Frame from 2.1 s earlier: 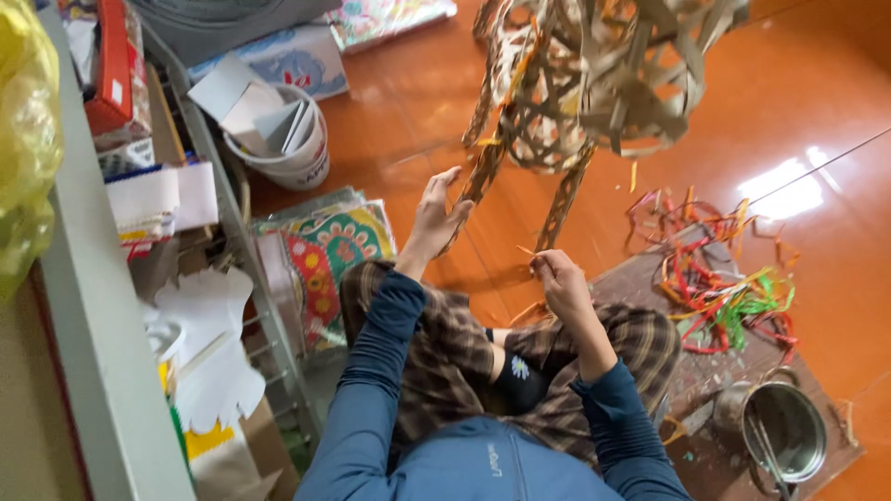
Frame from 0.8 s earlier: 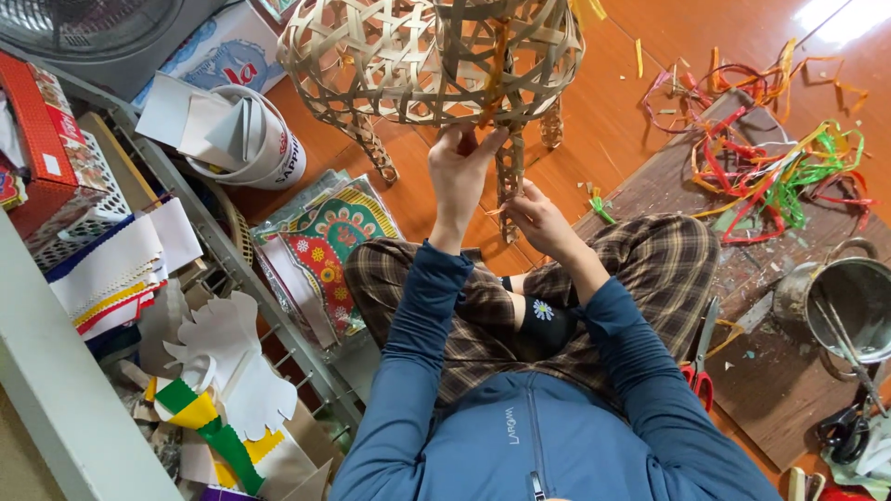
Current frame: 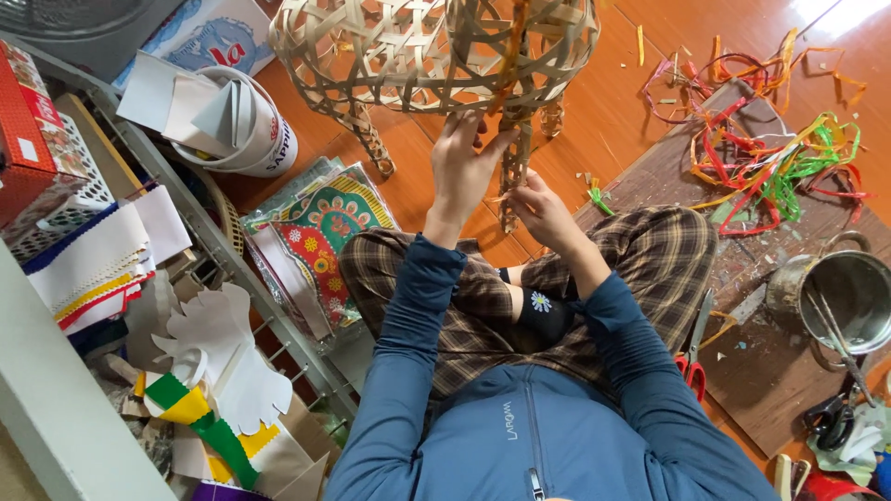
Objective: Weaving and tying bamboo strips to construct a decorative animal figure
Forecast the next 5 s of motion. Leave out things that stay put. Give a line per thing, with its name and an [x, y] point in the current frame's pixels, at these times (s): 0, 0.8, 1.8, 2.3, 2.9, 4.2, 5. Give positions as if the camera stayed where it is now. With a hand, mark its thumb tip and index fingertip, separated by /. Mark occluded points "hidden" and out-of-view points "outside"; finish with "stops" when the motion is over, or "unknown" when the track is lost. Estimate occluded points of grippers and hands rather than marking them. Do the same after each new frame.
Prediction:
woven bamboo animal frame: [452, 53] [455, 72] [436, 75] [438, 84] [458, 83] [468, 101] [479, 99]
orange plastic tie strip: [497, 199] [554, 161] [528, 163] [522, 164] [549, 163] [560, 165] [563, 162]
left hand: [519, 130]/[488, 116] [498, 159]/[495, 147] [490, 155]/[491, 141] [495, 156]/[506, 142] [537, 169]/[538, 144] [563, 150]/[567, 167] [563, 144]/[571, 163]
right hand: [506, 204]/[501, 200] [559, 168]/[551, 183] [528, 171]/[534, 176] [522, 166]/[532, 182] [549, 174]/[548, 187] [555, 178]/[563, 202] [555, 162]/[555, 167]

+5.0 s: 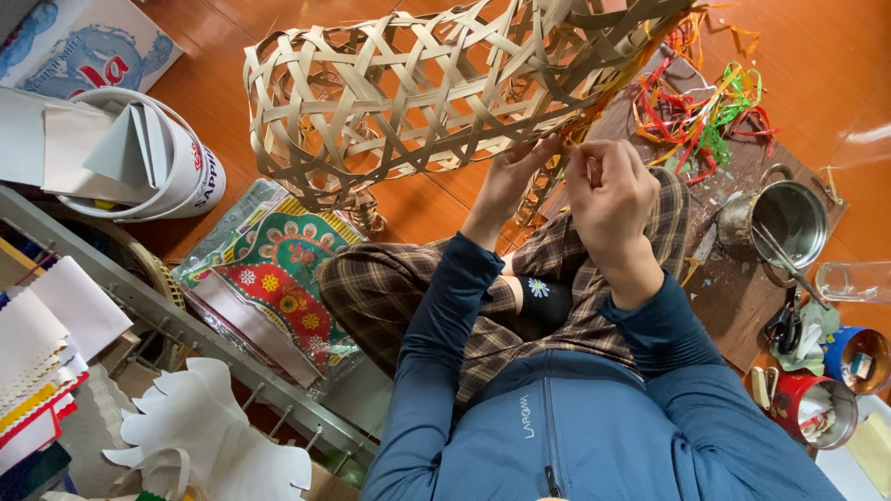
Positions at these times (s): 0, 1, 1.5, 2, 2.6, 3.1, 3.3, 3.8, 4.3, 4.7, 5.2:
woven bamboo animal frame: [466, 84] [467, 90] [456, 99] [446, 118] [461, 123] [489, 123] [492, 122] [474, 110] [511, 88] [511, 88] [537, 77]
orange plastic tie strip: [574, 145] [573, 144] [571, 153] [577, 165] [584, 169] [594, 177] [596, 178] [586, 182] [537, 179] [529, 177] [560, 150]
left hand: [573, 126]/[567, 142] [561, 136]/[562, 134] [522, 162]/[547, 142] [485, 142]/[531, 143] [529, 141]/[572, 147] [534, 176]/[539, 150] [544, 186]/[536, 161] [524, 145]/[532, 137] [522, 176]/[532, 178] [518, 176]/[528, 178] [540, 160]/[546, 174]
right hand: [576, 148]/[578, 153] [574, 146]/[577, 152] [573, 154]/[572, 149] [573, 170]/[577, 165] [577, 171]/[583, 171] [580, 176]/[590, 180] [581, 180]/[595, 179] [572, 190]/[603, 177] [551, 192]/[551, 180] [538, 182]/[541, 176] [563, 159]/[572, 172]

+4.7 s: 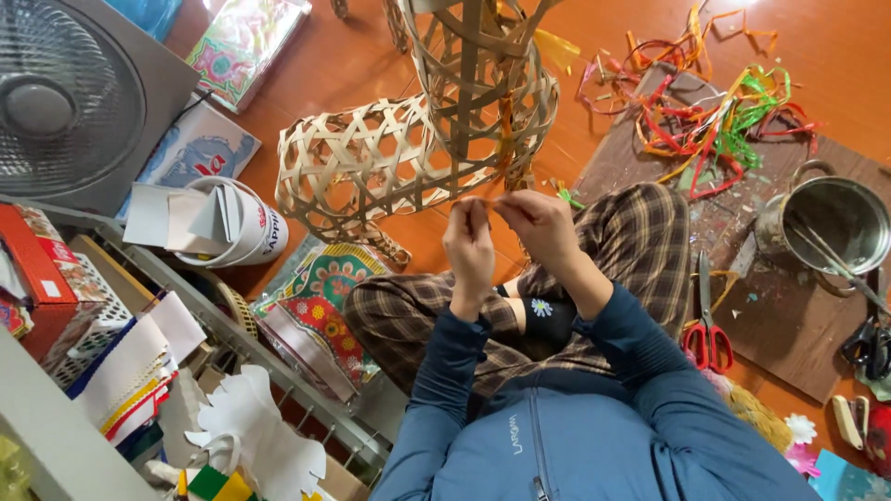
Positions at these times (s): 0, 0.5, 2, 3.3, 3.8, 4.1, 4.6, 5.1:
woven bamboo animal frame: [445, 132] [468, 122] [453, 108] [447, 110] [430, 127] [448, 122] [451, 104] [436, 138]
orange plastic tie strip: [487, 202] [512, 173] [502, 154] [486, 150] [491, 163] [501, 173] [493, 180] [490, 199]
left hand: [479, 203]/[489, 202] [499, 186]/[507, 196] [485, 176]/[498, 158] [491, 162]/[484, 141] [476, 167]/[476, 155] [487, 180]/[487, 177] [470, 190]/[482, 188] [473, 209]/[473, 208]
right hand: [496, 205]/[494, 200] [516, 181]/[523, 191] [482, 183]/[500, 135] [487, 189]/[487, 151] [498, 186]/[503, 161] [502, 187]/[529, 154] [491, 183]/[524, 183] [505, 204]/[530, 161]

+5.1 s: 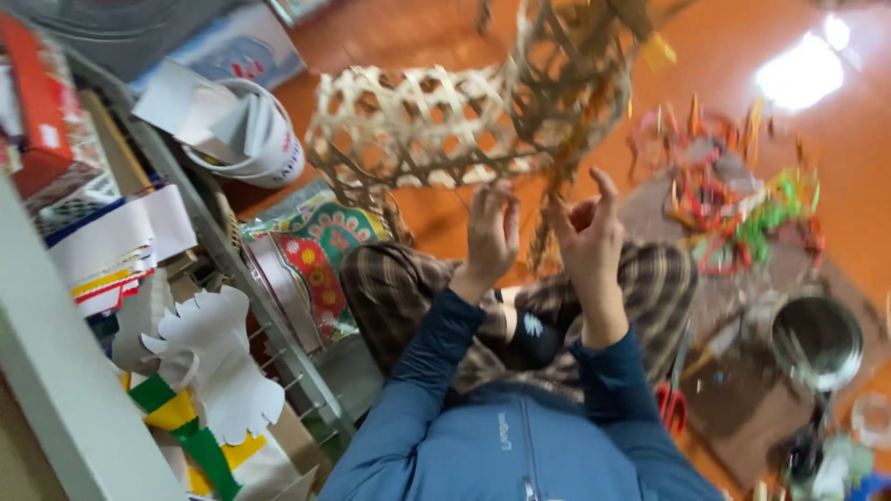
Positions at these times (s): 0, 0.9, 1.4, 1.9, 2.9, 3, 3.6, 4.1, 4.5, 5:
woven bamboo animal frame: [508, 111] [508, 111] [508, 111] [514, 128] [518, 91] [514, 92] [528, 109] [514, 120] [502, 128] [507, 143]
orange plastic tie strip: [536, 198] [548, 199] [556, 203] [533, 208] [532, 219] [524, 222] [517, 250] [525, 225] stops
left hand: [517, 201]/[517, 200] [536, 226]/[531, 223] [548, 224]/[562, 217] [508, 208]/[507, 202] [521, 230]/[524, 223] [514, 235]/[516, 226] [534, 238]/[531, 236] [522, 237]/[515, 246] [520, 228]/[521, 232] [508, 224]/[509, 226]
right hand: [547, 208]/[589, 176] [556, 212]/[546, 228] [554, 221]/[556, 224] [553, 226]/[556, 236] [534, 243]/[537, 251] [516, 255]/[521, 257] [552, 238]/[543, 230] [543, 239]/[537, 233] [546, 233]/[538, 229] [574, 218]/[579, 231]

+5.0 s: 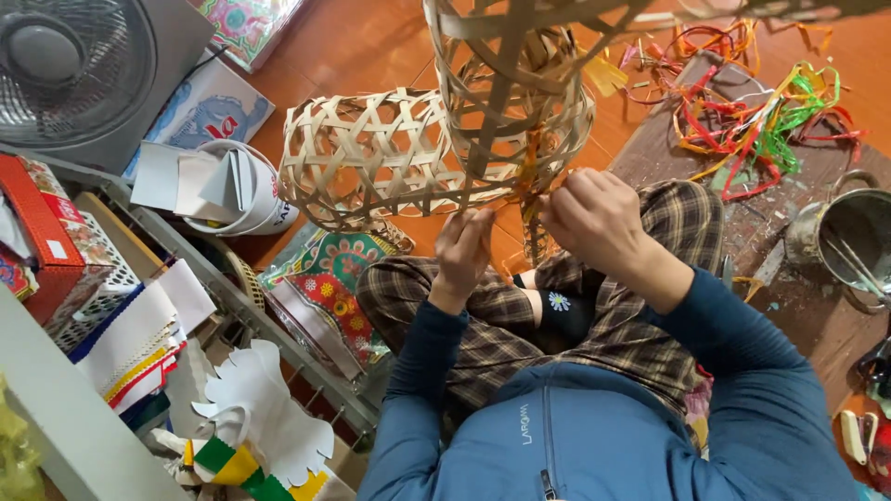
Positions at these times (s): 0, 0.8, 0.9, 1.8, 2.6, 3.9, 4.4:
woven bamboo animal frame: [466, 132] [477, 137] [477, 136] [471, 129] [469, 137] [468, 144] [442, 138]
orange plastic tie strip: [512, 209] [513, 223] [514, 222] [530, 219] [612, 197] [539, 205] [604, 237]
left hand: [491, 212]/[493, 214] [515, 218]/[518, 222] [514, 222]/[517, 224] [525, 213]/[528, 207] [520, 222]/[523, 217] [518, 215]/[516, 224] [506, 209]/[499, 202]
right hand: [554, 190]/[561, 202] [568, 206]/[558, 212] [580, 210]/[566, 218] [537, 224]/[541, 236] [532, 226]/[523, 220] [541, 197]/[545, 208] [505, 263]/[504, 246]

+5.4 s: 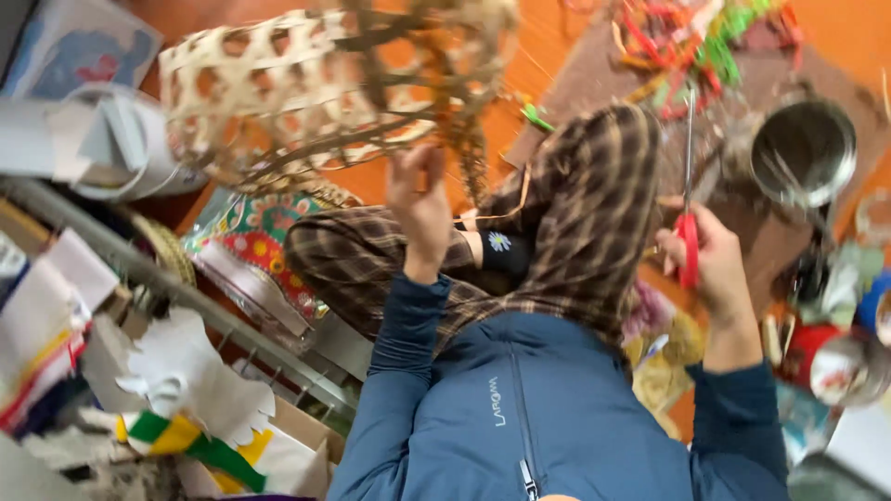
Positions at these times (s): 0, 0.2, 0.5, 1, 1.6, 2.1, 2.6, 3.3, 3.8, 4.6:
woven bamboo animal frame: [362, 84] [348, 74] [351, 55] [327, 57] [348, 76] [335, 53] outside [376, 5] outside [413, 16]
orange plastic tie strip: [487, 209] [410, 216] [339, 194] [401, 167] [380, 206] stops
red-handled scissors: [688, 216] [578, 242] [505, 174] [494, 144] [642, 257] [625, 316] stops
left hand: [446, 155]/[435, 142] [427, 151]/[434, 144] [416, 150]/[426, 149] [420, 146]/[428, 148] [442, 116]/[438, 114] [464, 124]/[392, 70] [364, 93]/[336, 43] [372, 130]/[330, 88] [384, 140]/[362, 108] [384, 131]/[346, 90]
right hand: [660, 242]/[672, 207] [575, 271]/[565, 226] [519, 214]/[510, 177] [514, 189]/[500, 147] [635, 276]/[652, 263] [478, 181]/[473, 157] [486, 119]/[484, 48] [449, 108]/[446, 76] [457, 123]/[454, 87] [459, 105]/[462, 79]

